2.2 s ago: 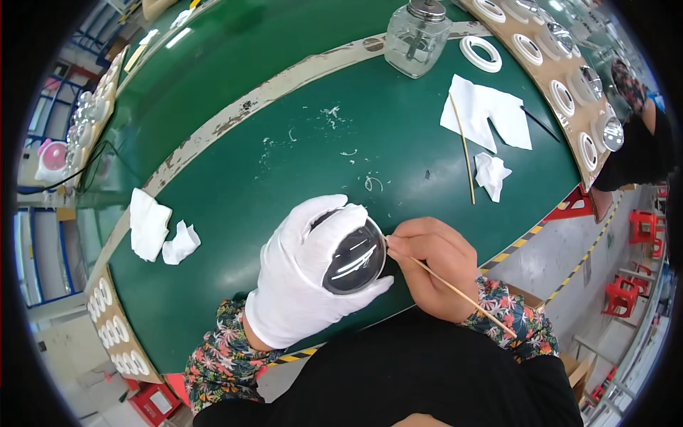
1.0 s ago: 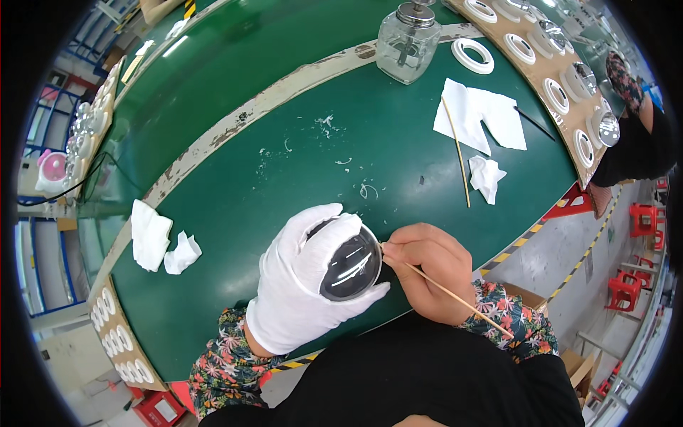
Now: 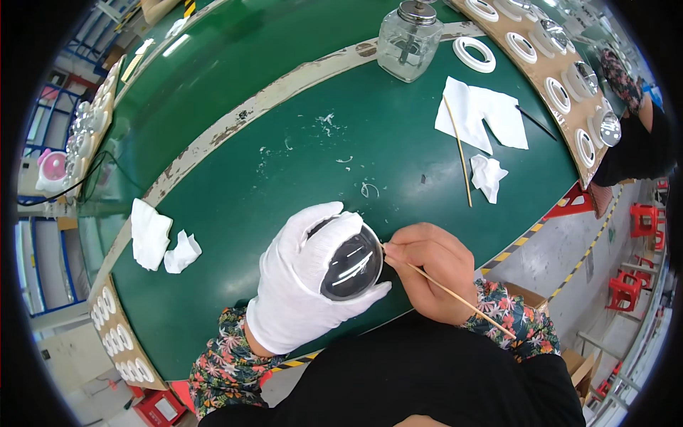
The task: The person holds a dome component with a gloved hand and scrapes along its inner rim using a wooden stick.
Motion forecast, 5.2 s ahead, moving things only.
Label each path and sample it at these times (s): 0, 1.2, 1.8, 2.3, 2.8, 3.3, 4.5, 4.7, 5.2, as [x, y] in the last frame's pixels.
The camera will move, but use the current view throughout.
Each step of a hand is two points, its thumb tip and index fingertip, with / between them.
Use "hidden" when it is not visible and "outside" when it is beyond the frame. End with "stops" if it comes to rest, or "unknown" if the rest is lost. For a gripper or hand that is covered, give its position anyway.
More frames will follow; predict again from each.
clear dome with white rim: hidden [350, 252] [351, 253] [344, 257] [335, 258] [338, 255] [345, 258] [341, 258] [338, 256]
thin wooden stick: [448, 291] [416, 310] [420, 302] [476, 266] [460, 276] [455, 294] [437, 318] [434, 308] [427, 310]
right hand: [388, 258]/[396, 254] [406, 240]/[394, 229] [401, 239]/[391, 227] [414, 215]/[421, 199] [401, 268]/[404, 257] [395, 269]/[408, 269] [395, 271]/[401, 274] [390, 260]/[396, 262] [397, 272]/[399, 274]

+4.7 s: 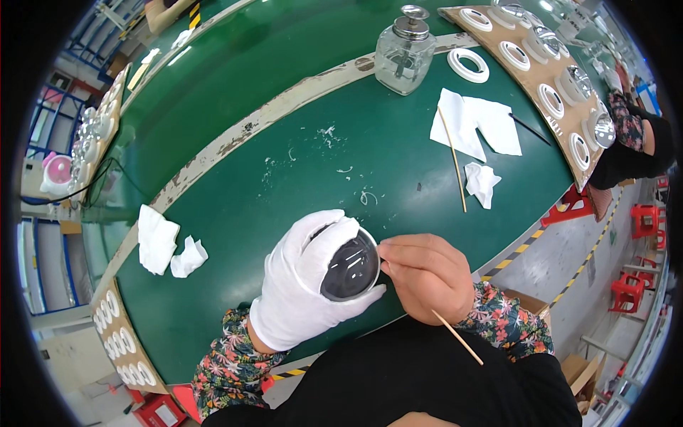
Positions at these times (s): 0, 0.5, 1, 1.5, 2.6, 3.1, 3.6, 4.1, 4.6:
thin wooden stick: [432, 311] [426, 312] [428, 311] [433, 307] [437, 296] [438, 297] [434, 313] [431, 320] [428, 316]
left hand: [375, 286]/[361, 225] [366, 291]/[337, 218] [371, 297]/[348, 223] [368, 298]/[352, 221] [371, 295]/[356, 224] [368, 298]/[358, 225] [372, 293]/[356, 223] [363, 291]/[350, 221] [370, 287]/[352, 218]
right hand: [389, 265]/[395, 266] [397, 277]/[398, 278] [397, 276]/[397, 275] [401, 275]/[400, 272] [400, 266]/[405, 269] [397, 268]/[402, 268] [398, 284]/[403, 285] [397, 295]/[403, 290] [398, 278]/[400, 279]

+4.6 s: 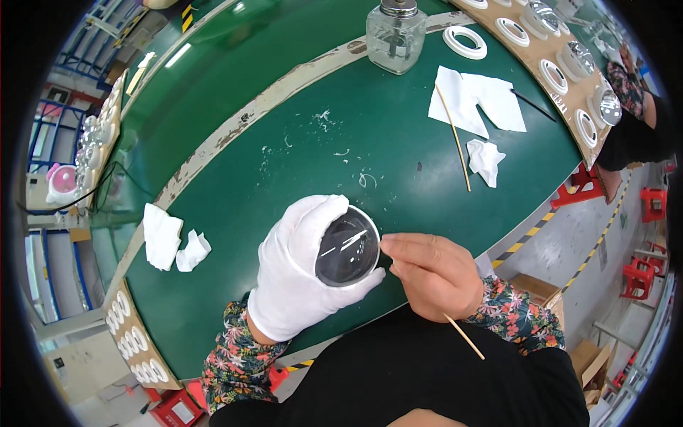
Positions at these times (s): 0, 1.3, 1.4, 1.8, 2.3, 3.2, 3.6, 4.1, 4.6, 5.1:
right hand: [401, 263]/[402, 263] [404, 260]/[407, 262] [403, 261]/[406, 263] [404, 267]/[408, 270] [407, 265]/[412, 270] [404, 270]/[411, 279] [403, 262]/[407, 266] stops

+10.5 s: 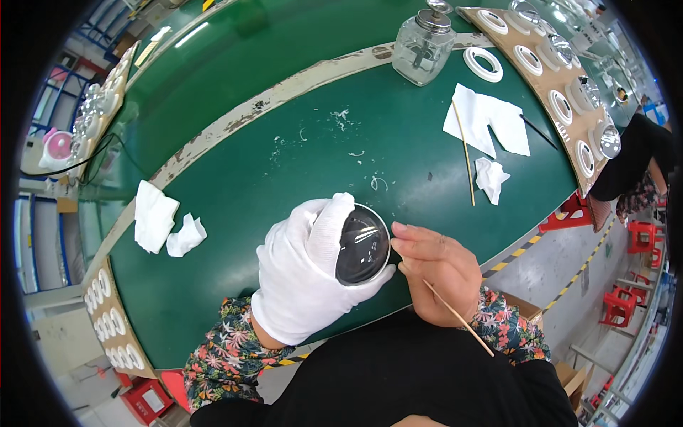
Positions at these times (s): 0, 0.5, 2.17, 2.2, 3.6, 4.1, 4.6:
thin wooden stick: [441, 299] [440, 307] [448, 281] [448, 281] [444, 304] [439, 300] [452, 283]
left hand: [379, 263]/[354, 193] [375, 264]/[352, 197] [375, 275]/[358, 205] [375, 274]/[358, 204] [375, 268]/[359, 203] [377, 260]/[359, 202] [372, 280]/[359, 204]
right hand: [407, 261]/[412, 270] [407, 262]/[414, 270] [403, 252]/[413, 256] [404, 254]/[414, 258] [405, 263]/[415, 269] [399, 252]/[413, 262] [405, 250]/[415, 252]

